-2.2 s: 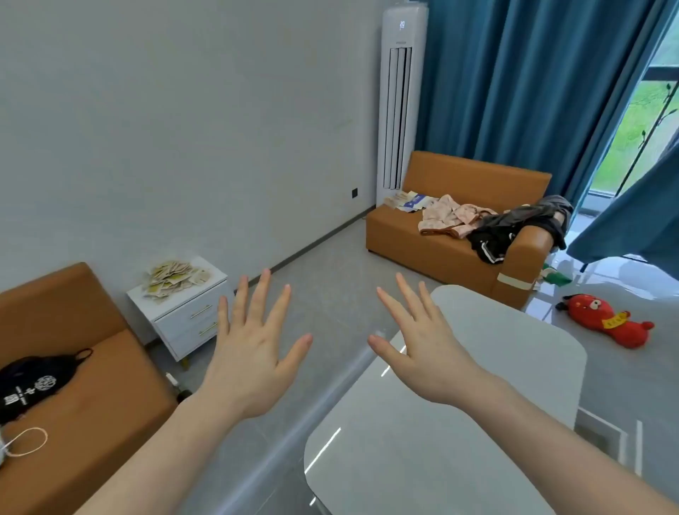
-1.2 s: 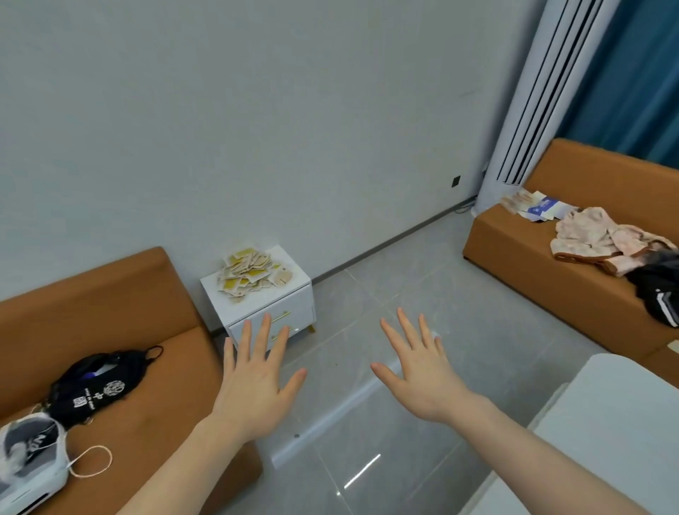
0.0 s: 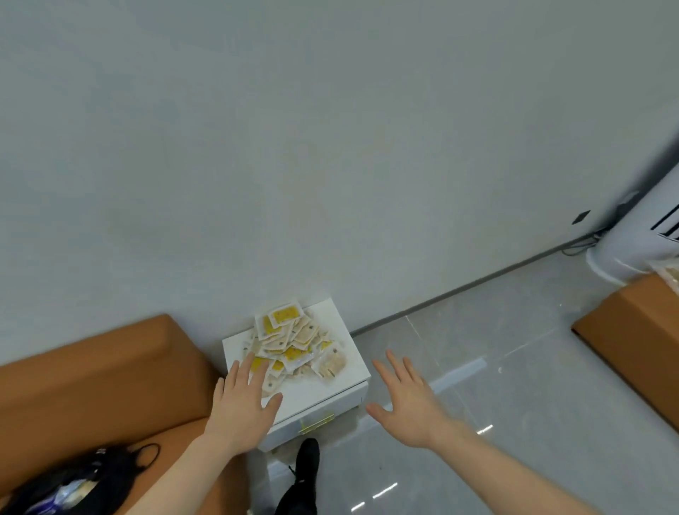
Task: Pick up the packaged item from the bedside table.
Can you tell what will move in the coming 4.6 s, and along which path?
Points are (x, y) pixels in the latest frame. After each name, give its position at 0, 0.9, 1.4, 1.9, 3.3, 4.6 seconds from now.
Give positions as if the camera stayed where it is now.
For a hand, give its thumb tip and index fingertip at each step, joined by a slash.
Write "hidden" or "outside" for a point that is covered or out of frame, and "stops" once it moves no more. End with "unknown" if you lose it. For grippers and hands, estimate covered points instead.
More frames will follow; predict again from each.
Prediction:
bunch of clear packets with beige contents: (330, 363) (330, 363) (329, 362) (336, 362) (333, 355) (463, 454)
loose bunch of beige and yellow packets: (283, 316) (283, 316) (284, 317) (286, 324) (274, 321) (387, 381)
left hand: (279, 389)/(266, 357) (275, 340)/(286, 310) (267, 325)/(279, 307) (286, 333)/(281, 318) (259, 321)/(266, 312) (381, 370)/(379, 378)
right hand: (367, 400)/(377, 355) (329, 358)/(343, 337) (331, 361)/(340, 356) (338, 363)/(341, 360) (336, 355)/(337, 348) (472, 468)/(474, 456)

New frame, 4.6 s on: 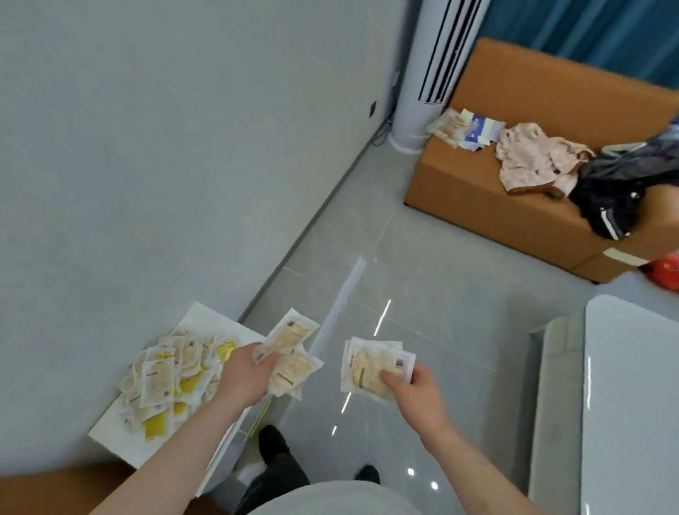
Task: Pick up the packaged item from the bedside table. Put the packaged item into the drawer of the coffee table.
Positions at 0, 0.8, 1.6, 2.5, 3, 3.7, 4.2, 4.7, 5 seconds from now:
bunch of clear packets with beige contents: (376, 370) outside outside hidden outside outside outside outside outside
loose bunch of beige and yellow packets: (289, 354) (523, 503) outside outside outside outside outside outside outside
left hand: (276, 352)/(278, 361) (535, 512)/(537, 510) outside outside outside outside outside outside outside
right hand: (386, 376)/(383, 364) outside outside unknown

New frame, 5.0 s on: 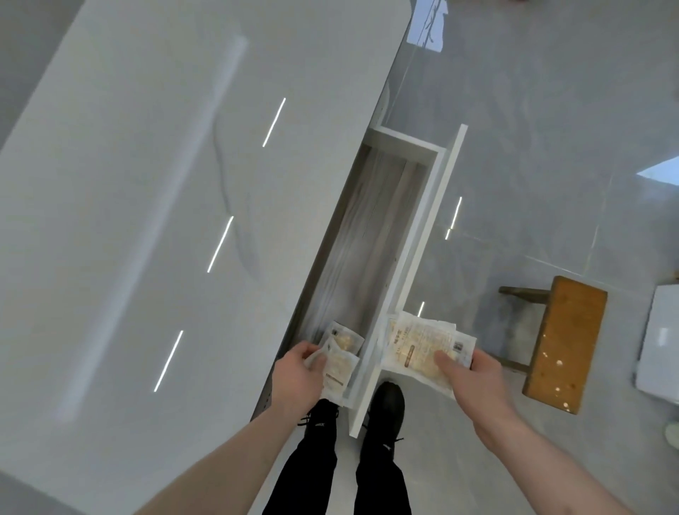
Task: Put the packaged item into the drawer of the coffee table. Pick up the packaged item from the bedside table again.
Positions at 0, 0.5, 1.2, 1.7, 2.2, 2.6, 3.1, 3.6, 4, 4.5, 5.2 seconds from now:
bunch of clear packets with beige contents: (426, 350) (430, 362) (392, 345) (327, 342) (328, 353) (331, 356) (331, 356) (331, 356) (331, 356) hidden hidden
loose bunch of beige and yellow packets: (338, 361) (337, 352) (328, 347) (312, 339) (312, 339) (312, 339) hidden hidden hidden hidden hidden
left hand: (321, 355)/(321, 357) (305, 380)/(309, 354) (291, 375)/(308, 350) (253, 380)/(235, 308) (249, 380)/(233, 309) (242, 380)/(226, 310) outside unknown
right hand: (440, 355)/(437, 342) (442, 365)/(441, 352) (408, 342)/(404, 331) (344, 330)/(336, 333) (358, 337)/(340, 332) (356, 358)/(347, 327) outside unknown

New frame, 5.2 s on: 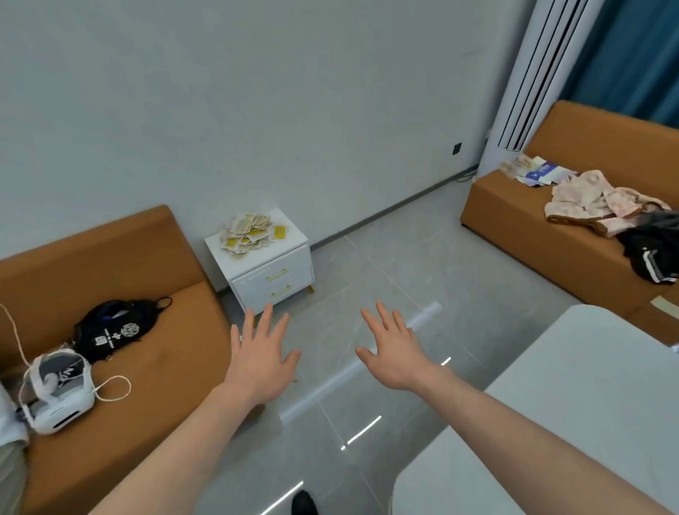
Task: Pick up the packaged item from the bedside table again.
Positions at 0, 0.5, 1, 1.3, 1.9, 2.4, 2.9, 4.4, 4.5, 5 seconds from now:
stack of white-edged beige packets: hidden hidden hidden hidden (247, 231) (247, 231) (247, 229) (232, 243) stops
left hand: (298, 344)/(286, 308) (269, 259)/(264, 235) (253, 212)/(244, 201) (238, 202)/(228, 196) (237, 199)/(231, 199) (252, 222)/(244, 212) (243, 219)/(246, 214) (226, 221)/(229, 224) (226, 222)/(228, 224) (229, 217)/(231, 220)
right hand: (358, 345)/(366, 306) (316, 263)/(326, 239) (296, 203)/(300, 189) (277, 188)/(280, 176) (266, 185)/(272, 179) (268, 200)/(273, 196) (268, 212)/(271, 208) (278, 229)/(283, 229) stops

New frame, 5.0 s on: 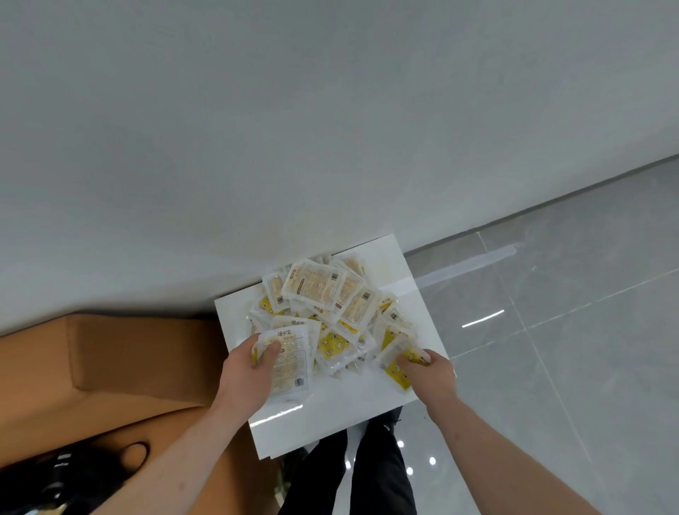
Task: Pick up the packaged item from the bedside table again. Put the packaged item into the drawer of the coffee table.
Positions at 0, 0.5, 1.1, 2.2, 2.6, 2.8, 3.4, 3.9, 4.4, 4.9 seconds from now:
stack of white-edged beige packets: (285, 358) (300, 404) (359, 506) outside outside hidden hidden hidden hidden hidden
bunch of yellow-labelled packets: (402, 361) (410, 439) outside hidden hidden hidden hidden hidden hidden hidden
left hand: (277, 341)/(281, 338) (285, 393)/(261, 359) outside/(354, 464) outside unknown
right hand: (402, 360)/(408, 369) (434, 453)/(436, 429) outside unknown

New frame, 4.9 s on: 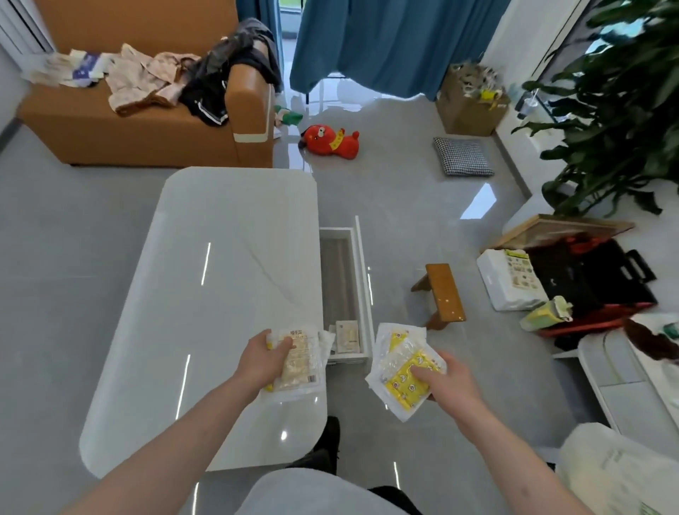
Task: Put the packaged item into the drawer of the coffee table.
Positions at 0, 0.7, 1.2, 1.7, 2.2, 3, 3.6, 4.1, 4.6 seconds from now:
stack of white-edged beige packets: (296, 361) (347, 330) (342, 338) (347, 345) (348, 338) (330, 341) stops
bunch of yellow-labelled packets: (404, 370) (426, 282) (389, 291) (388, 310) (386, 312) (351, 321) (343, 323) stops
left hand: (290, 339)/(289, 341) (345, 301)/(332, 310) (339, 313)/(333, 319) (344, 324)/(343, 328) (341, 325)/(344, 318) (315, 316)/(299, 291) (313, 322)/(297, 295) (313, 322)/(298, 295) (323, 320)/(315, 297)
right hand: (412, 370)/(415, 360) (430, 281)/(427, 275) (391, 290)/(389, 285) (392, 309)/(389, 304) (388, 311)/(386, 307) (357, 317)/(352, 315) (357, 324)/(350, 318) (354, 332)/(348, 321) (367, 312)/(358, 296)

